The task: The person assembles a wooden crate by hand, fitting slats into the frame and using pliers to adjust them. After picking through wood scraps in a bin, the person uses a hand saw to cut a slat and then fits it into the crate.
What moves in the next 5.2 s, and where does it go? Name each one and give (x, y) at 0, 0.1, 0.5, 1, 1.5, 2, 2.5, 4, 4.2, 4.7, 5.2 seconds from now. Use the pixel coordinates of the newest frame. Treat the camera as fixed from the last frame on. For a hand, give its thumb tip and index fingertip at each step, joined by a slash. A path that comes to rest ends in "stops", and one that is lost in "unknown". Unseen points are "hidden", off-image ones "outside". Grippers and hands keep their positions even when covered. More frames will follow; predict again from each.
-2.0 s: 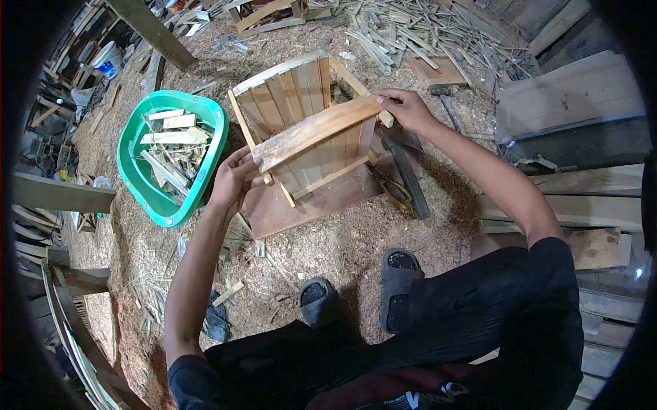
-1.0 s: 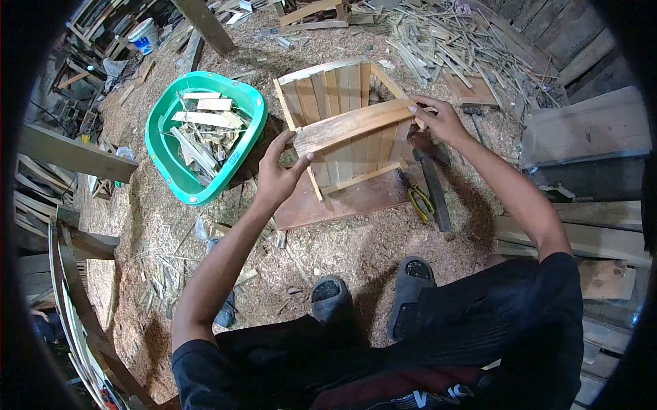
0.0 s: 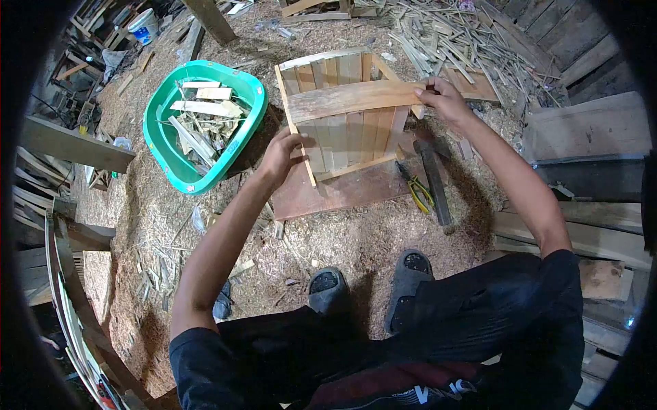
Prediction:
slatted wooden crate frame: (344, 118) (344, 117) (348, 115) (352, 118) (350, 118) (347, 115) (336, 78) (369, 125) stops
curved brown wooden slat: (356, 98) (362, 96) (433, 78) (459, 74) (453, 60) (447, 157) (415, 103) (396, 111) (393, 122) (400, 126) (396, 112)
left hand: (303, 136)/(309, 130) (305, 147)/(308, 133) (312, 178)/(306, 150) (317, 200)/(304, 164) (316, 199)/(305, 163) (313, 183)/(305, 156) (282, 113)/(290, 125) (321, 122)/(331, 115) (328, 133)/(330, 119) (333, 132)/(335, 123) (305, 117)/(326, 120)
right hand: (416, 91)/(418, 85) (425, 85)/(424, 77) (487, 46)/(471, 46) (481, 17)/(468, 15) (443, 4)/(435, 4) (406, 111)/(421, 114) (370, 65)/(383, 69) (448, 68)/(438, 75) (435, 87)/(436, 90) (456, 88)/(460, 95) (423, 126)/(415, 93)

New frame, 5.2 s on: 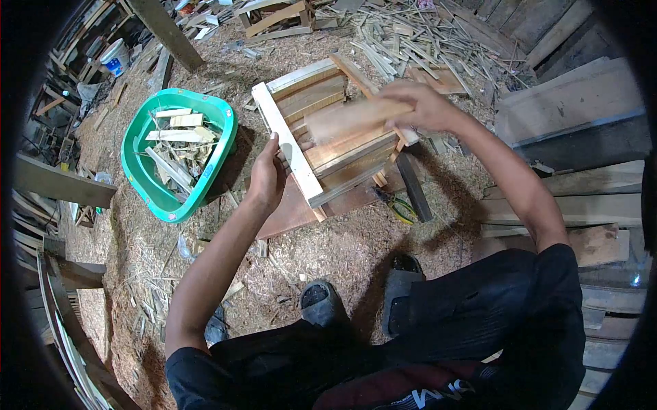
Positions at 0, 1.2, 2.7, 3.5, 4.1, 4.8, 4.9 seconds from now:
slatted wooden crate frame: (332, 133) (327, 112) (301, 136) (302, 149) (310, 151) stops
curved brown wooden slat: (359, 117) (411, 58) (389, 107) (295, 165) (309, 166) (337, 98) (357, 83)
left hand: (271, 133)/(293, 134) (275, 79)/(282, 91) (236, 144)/(257, 141) (233, 156)/(268, 160) (253, 160)/(270, 160) (251, 155)/(265, 155) (233, 149)/(260, 151)
right hand: (387, 126)/(376, 96) (407, 30)/(390, 43) (397, 119)/(381, 114) (323, 184)/(317, 145) (348, 175)/(341, 142) (359, 133)/(370, 105) (369, 123)/(382, 104)

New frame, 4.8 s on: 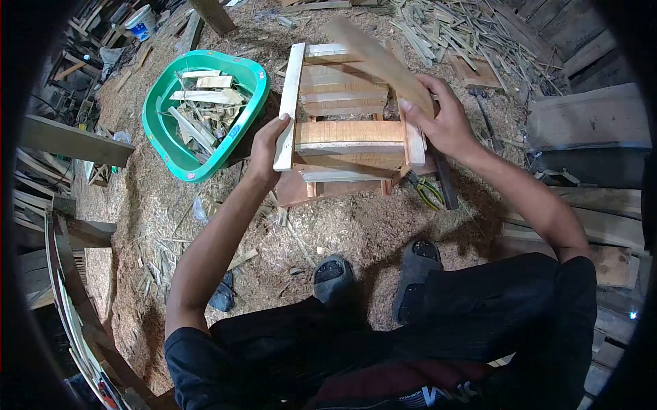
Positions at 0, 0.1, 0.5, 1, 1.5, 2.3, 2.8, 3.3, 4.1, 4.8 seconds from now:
slatted wooden crate frame: (347, 118) (347, 118) (349, 117) (364, 122) (365, 121) (358, 116) (365, 124) stops
curved brown wooden slat: (385, 67) (406, 55) (423, 101) (376, 46) (343, 74) (340, 131) (352, 145) (358, 144) (362, 143) (373, 145)
left hand: (286, 115)/(300, 117) (267, 107)/(295, 112) (283, 138)/(292, 134) (271, 130)/(296, 119) (276, 133)/(302, 127) (239, 128)/(249, 126) (303, 171)/(297, 128) (297, 171)/(297, 128) (298, 166)/(295, 129) (299, 171)/(294, 122)
right hand: (405, 105)/(417, 79) (416, 96)/(428, 80) (424, 105)/(415, 117) (384, 58)/(369, 62) (374, 124)/(390, 90) (382, 154)/(376, 118) (393, 164)/(389, 125) (403, 158)/(405, 127) (413, 165)/(406, 130) (446, 179)/(426, 128)

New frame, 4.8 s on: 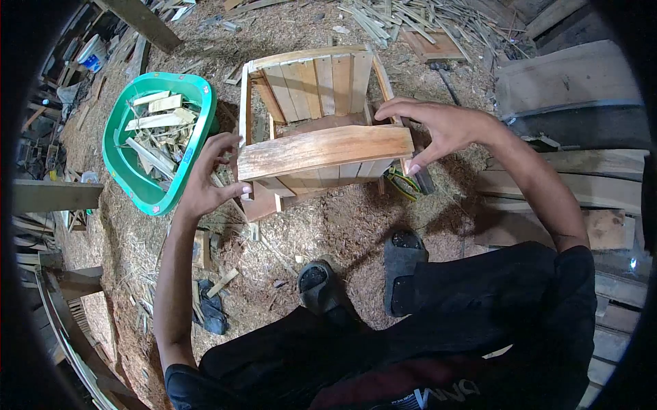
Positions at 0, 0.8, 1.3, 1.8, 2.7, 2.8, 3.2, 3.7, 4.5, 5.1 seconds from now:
curved brown wooden slat: (325, 150) (327, 152) (324, 162) (313, 131) (313, 110) (312, 111) (311, 111) (315, 104) (312, 104) (421, 68)
left hand: (251, 193)/(238, 139) (254, 194)/(240, 146) (250, 203)/(242, 168) (230, 144)/(234, 149) (232, 140)/(234, 143) (232, 141)/(234, 141) (230, 142)/(233, 140) (221, 136)/(231, 133) (223, 126)/(235, 127) (347, 172)/(339, 126)
right hand: (414, 173)/(383, 119) (410, 165)/(399, 130) (413, 169)/(405, 136) (396, 120)/(399, 124) (390, 83)/(384, 89) (391, 84)/(383, 90) (387, 104)/(381, 91) (398, 79)/(386, 79) (397, 77)/(390, 84) (430, 101)/(424, 101)

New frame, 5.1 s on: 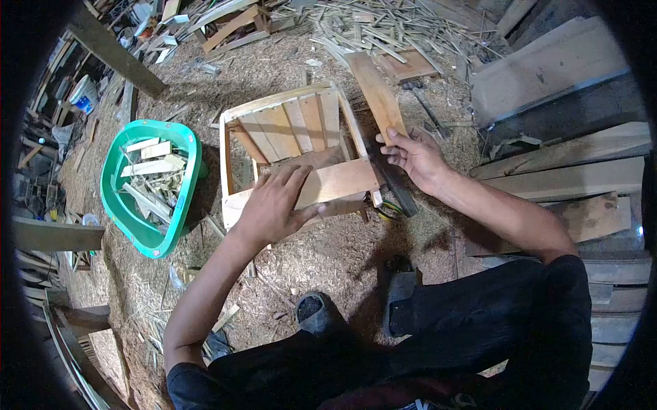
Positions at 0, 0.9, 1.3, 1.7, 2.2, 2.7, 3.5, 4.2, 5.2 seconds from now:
slatted wooden crate frame: (298, 159) (298, 159) (293, 165) (284, 166) stops
curved brown wooden slat: (379, 99) (360, 113) hidden hidden hidden hidden hidden hidden (308, 153)
long pale wooden slat: (150, 167) (150, 167) (150, 167) (150, 167) (150, 167) (150, 167) (144, 162) (104, 120) (200, 128)
left hand: (319, 211)/(307, 170) (281, 161)/(276, 141) (225, 171)/(233, 173) (213, 184)/(226, 184) (188, 207)/(193, 201) (137, 197)/(135, 191) (142, 195)/(140, 190) (103, 178)/(112, 167) (107, 169)/(130, 147)
right hand: (391, 131)/(387, 131) (366, 122)/(362, 128) (336, 131)/(352, 113) (322, 133)/(321, 121) (223, 168)/(209, 137) (160, 177)/(161, 177) (153, 159)/(155, 153) (111, 139)/(112, 146) (250, 151)/(237, 111)

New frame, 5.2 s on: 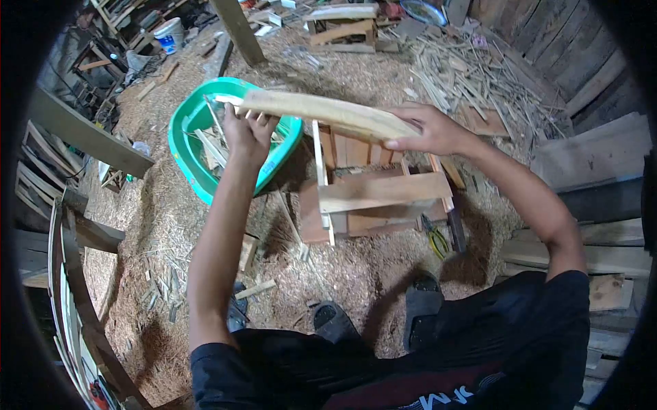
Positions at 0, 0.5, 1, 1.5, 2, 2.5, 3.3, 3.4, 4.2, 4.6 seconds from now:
slatted wooden crate frame: (378, 179) (378, 179) (378, 179) (378, 179) (378, 179) (378, 179) (378, 179) (378, 179) (369, 184) (369, 166)
long pale wooden slat: (331, 111) (378, 192) (382, 194) (382, 199) (382, 185) (367, 190) (369, 139) (388, 141) (365, 131) (356, 140)
left hand: (228, 102)/(256, 95) (323, 219)/(317, 182) (331, 219)/(327, 183) (331, 222)/(336, 196) (322, 177)/(319, 177) (309, 190)/(306, 193) (362, 206)/(356, 184) (356, 215)/(341, 177) (350, 205)/(337, 188) (345, 197)/(335, 168)
right hand: (394, 149)/(386, 113) (439, 204)/(429, 171) (440, 203)/(432, 171) (440, 207)/(437, 184) (439, 183)/(438, 173) (427, 203)/(420, 169) (378, 143)/(368, 149) (392, 134)/(385, 140) (405, 191)/(415, 152) (400, 188)/(405, 155)

